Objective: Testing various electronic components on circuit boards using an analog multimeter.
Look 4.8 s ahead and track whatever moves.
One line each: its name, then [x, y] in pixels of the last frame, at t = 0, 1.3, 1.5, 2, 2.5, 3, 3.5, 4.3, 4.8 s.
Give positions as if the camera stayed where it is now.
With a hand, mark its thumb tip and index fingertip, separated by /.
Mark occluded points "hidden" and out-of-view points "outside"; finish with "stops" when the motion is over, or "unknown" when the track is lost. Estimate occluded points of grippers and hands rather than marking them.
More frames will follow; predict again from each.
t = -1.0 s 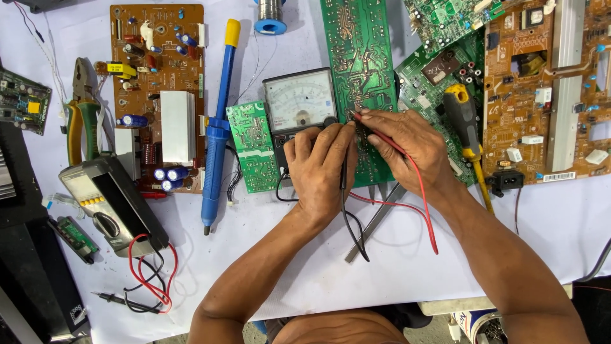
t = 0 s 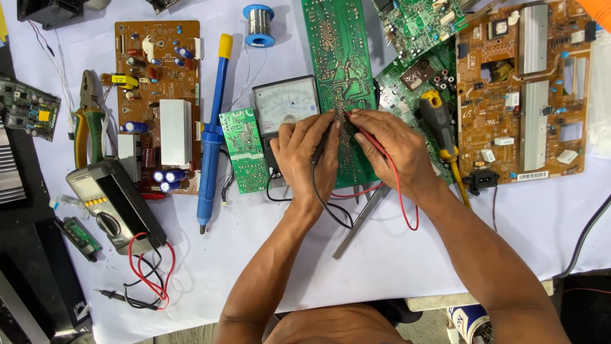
red multimeter probe: [374, 142] [369, 137] [366, 134] [373, 128] [375, 127] [374, 127] [368, 123] stops
black multimeter probe: [320, 148] [325, 148] [325, 149] [328, 149] [334, 146] [335, 147] [328, 147] stops
right hand: [355, 131]/[350, 119] [352, 123]/[350, 114] [351, 123]/[350, 114] [358, 116]/[359, 106] [358, 115]/[359, 104] [358, 113]/[359, 104] [351, 112]/[352, 101] [349, 118]/[352, 106] [353, 115]/[353, 101]

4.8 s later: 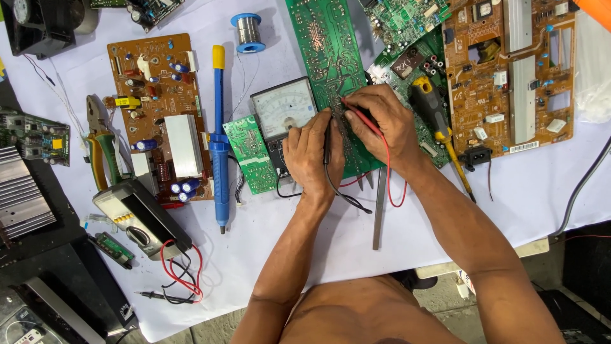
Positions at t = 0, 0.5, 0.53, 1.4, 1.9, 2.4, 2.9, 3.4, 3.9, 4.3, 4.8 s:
red multimeter probe: [363, 118] [363, 120] [364, 120] [374, 129] [375, 129] [376, 130] [376, 130] [381, 132] [341, 160] [343, 155] [322, 163]
black multimeter probe: [327, 143] [326, 142] [326, 142] [326, 151] [326, 153] [325, 155] [326, 156] [325, 157] [318, 172] [339, 208] [311, 224]
long metal tweezers: [380, 204] [380, 204] [380, 204] [380, 204] [380, 204] [380, 204] [380, 204] [380, 204] [380, 204] [376, 193] [417, 238]
left hand: [333, 120]/[331, 111] [333, 119]/[330, 110] [333, 119]/[330, 110] [335, 126]/[336, 122] [336, 129]/[337, 127] [336, 133]/[338, 129] [338, 136]/[339, 134] [338, 138]/[339, 136] [332, 148]/[334, 136] [347, 203]/[359, 193] [323, 203]/[327, 198]
right hand: [348, 111]/[347, 98] [347, 112]/[346, 102] [347, 112]/[346, 101] [352, 121]/[351, 114] [351, 122]/[350, 115] [354, 122]/[350, 116] [355, 122]/[352, 118] [357, 127]/[355, 125] [396, 158]/[389, 144] [387, 233]/[370, 225] [424, 272]/[436, 263]

